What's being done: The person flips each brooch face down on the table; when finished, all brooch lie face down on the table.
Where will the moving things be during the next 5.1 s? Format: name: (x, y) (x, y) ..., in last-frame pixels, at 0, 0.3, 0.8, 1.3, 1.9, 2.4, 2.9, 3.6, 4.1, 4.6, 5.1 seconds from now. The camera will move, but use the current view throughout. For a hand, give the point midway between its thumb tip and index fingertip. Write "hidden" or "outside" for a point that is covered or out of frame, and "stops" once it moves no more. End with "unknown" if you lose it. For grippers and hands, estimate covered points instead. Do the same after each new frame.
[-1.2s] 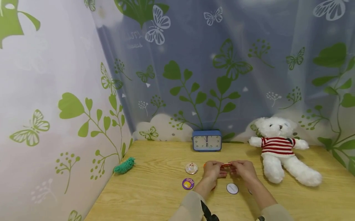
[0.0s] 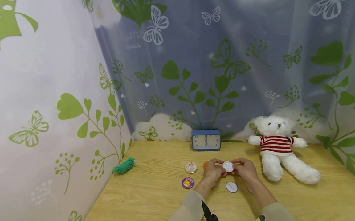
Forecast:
left hand: (223, 164) (223, 164) (222, 165) (222, 165) (222, 166) (221, 164) (208, 156) (198, 152) (200, 154) (202, 155) (205, 159)
right hand: (229, 161) (229, 162) (229, 164) (230, 162) (232, 161) (231, 158) (222, 156) (213, 158) (212, 158) stops

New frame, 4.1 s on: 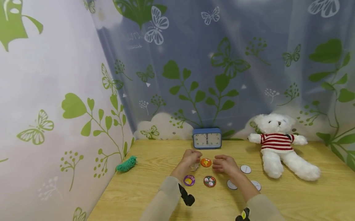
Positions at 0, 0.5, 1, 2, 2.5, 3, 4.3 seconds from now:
left hand: (201, 152) (203, 153) (206, 157) stops

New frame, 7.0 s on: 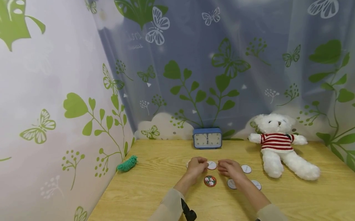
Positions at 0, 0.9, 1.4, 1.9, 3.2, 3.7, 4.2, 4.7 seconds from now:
left hand: (206, 160) (204, 169) (204, 175) (204, 175) (207, 178) (205, 179) (207, 175) (208, 175)
right hand: (218, 159) (220, 168) (215, 170) (215, 172) (213, 174) (212, 176) stops

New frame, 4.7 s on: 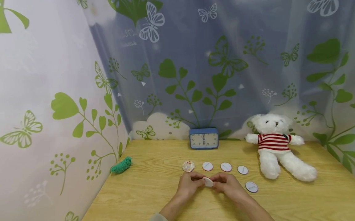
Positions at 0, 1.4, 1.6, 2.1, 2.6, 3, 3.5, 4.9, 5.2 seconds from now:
left hand: (204, 176) (203, 177) (203, 178) (202, 179) (203, 178) (203, 179) (204, 178) (177, 171) (177, 174)
right hand: (209, 179) (212, 177) (212, 177) (212, 174) (212, 174) (213, 174) (213, 173) (195, 170) (192, 170)

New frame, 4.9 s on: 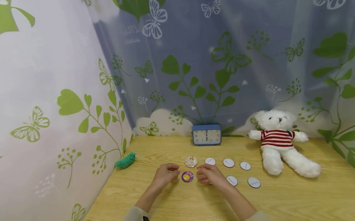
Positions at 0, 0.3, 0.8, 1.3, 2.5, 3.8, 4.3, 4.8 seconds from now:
right hand: (197, 166) (195, 166) (192, 168) (191, 168) (191, 169) stops

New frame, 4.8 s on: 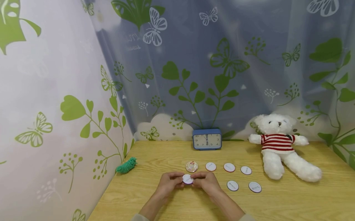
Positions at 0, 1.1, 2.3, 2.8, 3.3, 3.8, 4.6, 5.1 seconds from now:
left hand: (184, 173) (183, 175) (183, 174) (183, 174) (180, 170) (181, 162) (187, 161) (187, 162)
right hand: (192, 176) (192, 174) (194, 172) (194, 173) (197, 166) (200, 159) (197, 160) (196, 161)

